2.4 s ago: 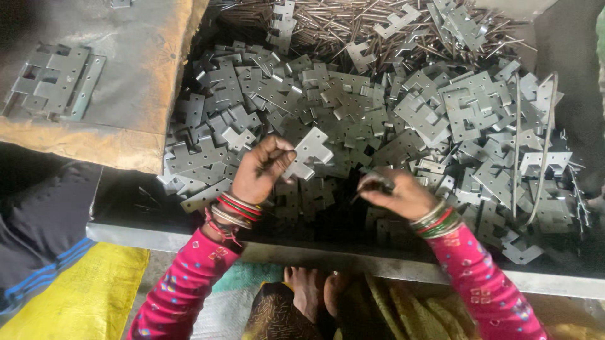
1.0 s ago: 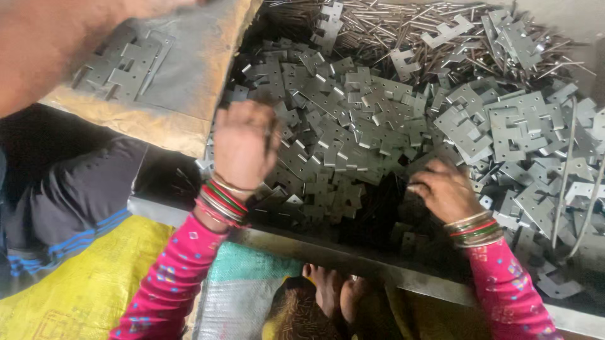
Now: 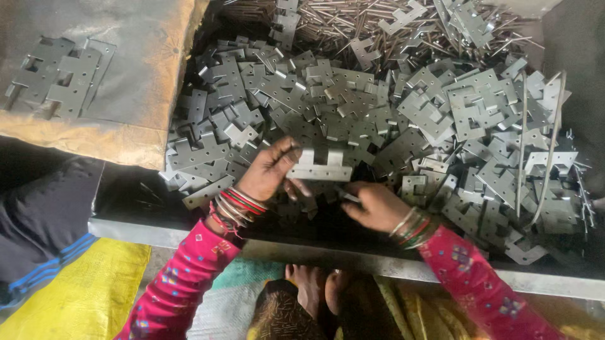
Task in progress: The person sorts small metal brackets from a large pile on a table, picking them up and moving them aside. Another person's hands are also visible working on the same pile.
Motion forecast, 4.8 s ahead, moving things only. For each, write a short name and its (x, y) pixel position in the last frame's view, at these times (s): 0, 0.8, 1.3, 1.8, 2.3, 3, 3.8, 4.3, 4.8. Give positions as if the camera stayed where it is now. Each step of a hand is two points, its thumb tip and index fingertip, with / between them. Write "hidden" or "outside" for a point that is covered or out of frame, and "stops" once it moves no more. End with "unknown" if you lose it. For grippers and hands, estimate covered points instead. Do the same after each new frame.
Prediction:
steel hinge leaf: (320, 167) (329, 161) (131, 53) (51, 84) hidden hidden hidden hidden hidden
notched steel hinge leaf: (348, 195) (368, 185) (137, 66) (88, 82) hidden hidden hidden hidden hidden
notched steel hinge leaf: hidden hidden hidden (420, 180) (498, 186) (337, 198) (280, 152) (85, 68) (75, 85)
steel hinge leaf: hidden hidden hidden hidden hidden (298, 188) (286, 138) (41, 74) (41, 74)
left hand: (298, 153)/(304, 151) (335, 180)/(330, 152) (131, 90)/(123, 59) (258, 146)/(254, 132) (302, 203)/(300, 202) (293, 194)/(299, 179) (270, 170)/(270, 144) (131, 102)/(95, 76) (317, 208)/(328, 197)
right hand: (359, 206)/(351, 196) (372, 175)/(363, 159) (407, 192)/(405, 174) (419, 187)/(425, 177) (512, 164)/(503, 164) (357, 217)/(355, 207) (347, 202)/(353, 186) (382, 205)/(394, 188) (457, 156)/(455, 145)

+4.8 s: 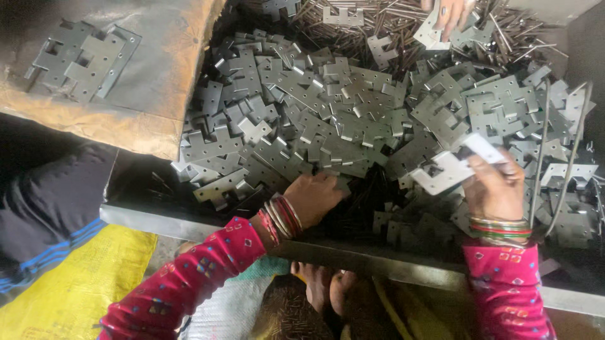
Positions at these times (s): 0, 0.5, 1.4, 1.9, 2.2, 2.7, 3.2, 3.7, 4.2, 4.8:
notched steel hinge leaf: (458, 165) (365, 200) (374, 180) (133, 55) (102, 68) (102, 68) (102, 68) (102, 68) hidden hidden
steel hinge leaf: hidden (335, 175) (358, 192) (125, 43) (67, 56) (67, 56) (67, 56) (67, 56) hidden hidden
notched steel hinge leaf: hidden hidden hidden hidden hidden (455, 149) (516, 128) (493, 144) (438, 150) (440, 147)
steel hinge leaf: hidden hidden hidden hidden hidden hidden hidden hidden (321, 196) (307, 160)
left hand: (327, 206)/(338, 196) (317, 163)/(334, 158) (365, 203)/(365, 170) (112, 76)/(108, 48) (188, 102)/(165, 83) (326, 209)/(324, 207) (319, 216)/(320, 213) (316, 210)/(313, 210) (320, 203)/(325, 198) (287, 179)/(298, 155)
right hand: (475, 160)/(472, 149) (369, 207)/(371, 200) (374, 170)/(360, 161) (401, 182)/(394, 159) (392, 182)/(397, 155) (434, 155)/(460, 137) (525, 149)/(530, 144) (509, 165)/(507, 147) (423, 159)/(414, 147) (414, 156)/(416, 154)

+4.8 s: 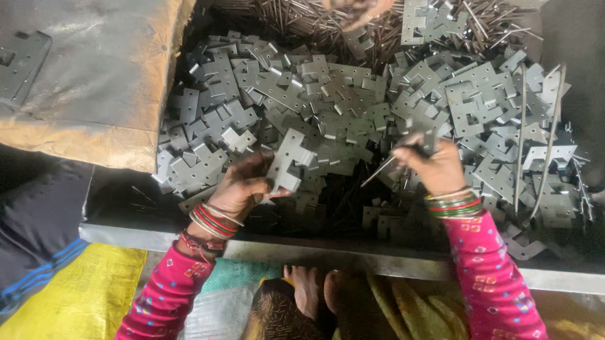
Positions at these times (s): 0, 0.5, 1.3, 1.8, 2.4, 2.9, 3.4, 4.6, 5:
notched steel hinge leaf: (423, 140) (409, 167) (65, 44) (54, 68) hidden hidden hidden hidden hidden
steel hinge leaf: (289, 161) (280, 179) (55, 36) (13, 61) hidden hidden hidden hidden hidden
notched steel hinge leaf: hidden hidden hidden (405, 154) (357, 181) (460, 150) (329, 175) (56, 67) hidden
steel hinge leaf: hidden hidden hidden hidden (306, 193) (294, 137) (314, 165) (22, 57) hidden
left hand: (271, 181)/(281, 156) (243, 153)/(287, 158) (55, 80)/(52, 55) (292, 185)/(294, 166) (311, 206)/(317, 187) (285, 161)/(261, 123) (308, 186)/(305, 159) (328, 210)/(327, 209) (324, 217)/(333, 201)
right hand: (398, 150)/(400, 148) (400, 160)/(383, 153) (394, 178)/(383, 158) (400, 160)/(406, 145) (374, 194)/(363, 175) (461, 136)/(451, 134) (327, 192)/(336, 161) (376, 180)/(389, 164) (378, 176)/(388, 162)

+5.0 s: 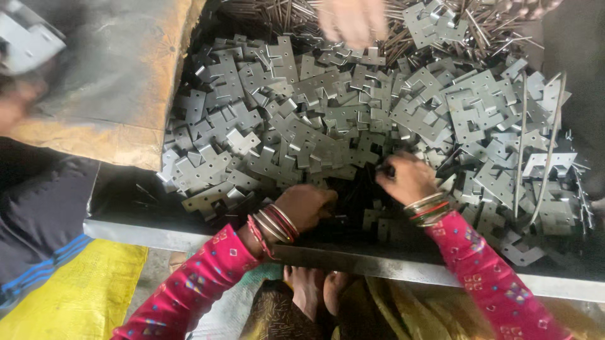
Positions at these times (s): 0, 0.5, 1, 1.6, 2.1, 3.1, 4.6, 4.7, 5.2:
notched steel hinge leaf: (389, 171) (432, 158) (350, 193) (399, 184) (351, 174) (110, 71) hidden hidden hidden
steel hinge leaf: hidden (298, 169) (309, 175) (298, 153) (341, 185) (62, 78) hidden hidden hidden
steel hinge leaf: hidden hidden hidden hidden hidden hidden (294, 131) (293, 135) (333, 163)
notched steel hinge leaf: hidden hidden hidden hidden hidden hidden (364, 195) (397, 168) (369, 181)
left hand: (322, 217)/(332, 201) (306, 177)/(300, 165) (296, 172)/(301, 157) (281, 169)/(289, 144) (344, 212)/(334, 178) (147, 96)/(122, 64) (292, 149)/(275, 121) (286, 145)/(277, 120) (345, 186)/(338, 156)
right hand: (376, 177)/(387, 163) (432, 136)/(416, 145) (361, 194)/(359, 189) (381, 198)/(381, 192) (343, 173)/(335, 164) (390, 180)/(399, 167) (364, 211)/(362, 198) (382, 184)/(382, 181) (373, 160)/(358, 154)

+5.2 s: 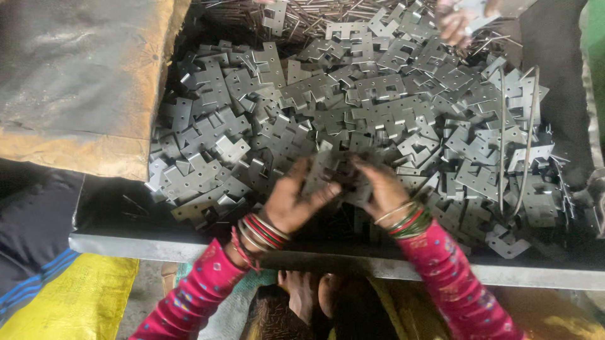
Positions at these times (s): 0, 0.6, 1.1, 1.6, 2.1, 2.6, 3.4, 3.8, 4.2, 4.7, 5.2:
steel hinge leaf: (320, 168) (54, 66) (35, 72) hidden hidden hidden hidden hidden hidden hidden hidden
notched steel hinge leaf: (357, 184) (64, 82) (67, 78) hidden hidden hidden hidden hidden hidden hidden hidden
notched steel hinge leaf: hidden hidden (381, 162) (453, 156) (321, 219) (383, 177) (191, 107) (65, 78) (52, 91) (52, 91) hidden
steel hinge leaf: hidden hidden hidden hidden (268, 156) (208, 134) (193, 92) (28, 87) (28, 87) (28, 87) hidden
notched steel hinge leaf: hidden hidden hidden hidden hidden hidden hidden (356, 211) (437, 154) (355, 189) (444, 142)
steel hinge leaf: hidden hidden hidden hidden hidden hidden hidden hidden hidden (291, 187) (277, 144)
left hand: (333, 190)/(325, 161) (43, 102)/(36, 75) (304, 175)/(312, 161) (327, 198)/(331, 193) (278, 155)/(263, 148) (227, 135)/(217, 117) (180, 141)/(176, 111) (103, 108)/(74, 84) (327, 198)/(333, 191) (332, 216)/(335, 209) (272, 148)/(275, 133)
right hand: (360, 164)/(346, 157) (379, 181)/(383, 168) (406, 161)/(403, 153) (455, 161)/(437, 146) (336, 219)/(325, 209) (361, 189)/(359, 182) (350, 204)/(355, 190) (366, 208)/(366, 198) (478, 160)/(443, 156) (368, 194)/(363, 185) (422, 148)/(421, 141)

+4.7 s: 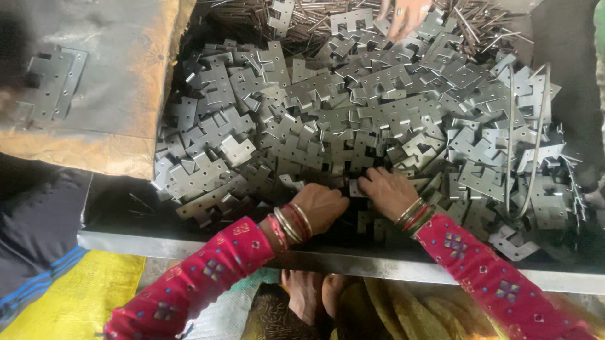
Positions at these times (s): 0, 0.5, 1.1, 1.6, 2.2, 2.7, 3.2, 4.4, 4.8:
notched steel hinge leaf: (359, 187) (450, 139) (238, 125) (54, 89) (54, 89) (54, 89) hidden hidden hidden
steel hinge leaf: (295, 184) (280, 140) (245, 112) (33, 88) (33, 88) (33, 88) hidden hidden hidden
notched steel hinge leaf: hidden hidden hidden (399, 173) (480, 145) (354, 181) (451, 180) (72, 77) hidden
steel hinge leaf: hidden hidden hidden hidden hidden (314, 148) (298, 148) (51, 76) hidden
notched steel hinge leaf: hidden hidden hidden hidden hidden hidden hidden (414, 167) (499, 133)
left hand: (336, 213)/(339, 207) (275, 144)/(278, 129) (229, 149)/(224, 121) (174, 108)/(148, 85) (347, 204)/(346, 201) (316, 158)/(311, 147) (294, 136)/(297, 127) (275, 129)/(275, 111) (375, 175)/(382, 164)
right hand: (373, 191)/(367, 183) (428, 145)/(427, 138) (362, 171)/(372, 158) (398, 180)/(412, 172) (495, 130)/(471, 122) (370, 195)/(372, 186) (456, 151)/(446, 148) (414, 174)/(407, 162) (516, 131)/(520, 125)

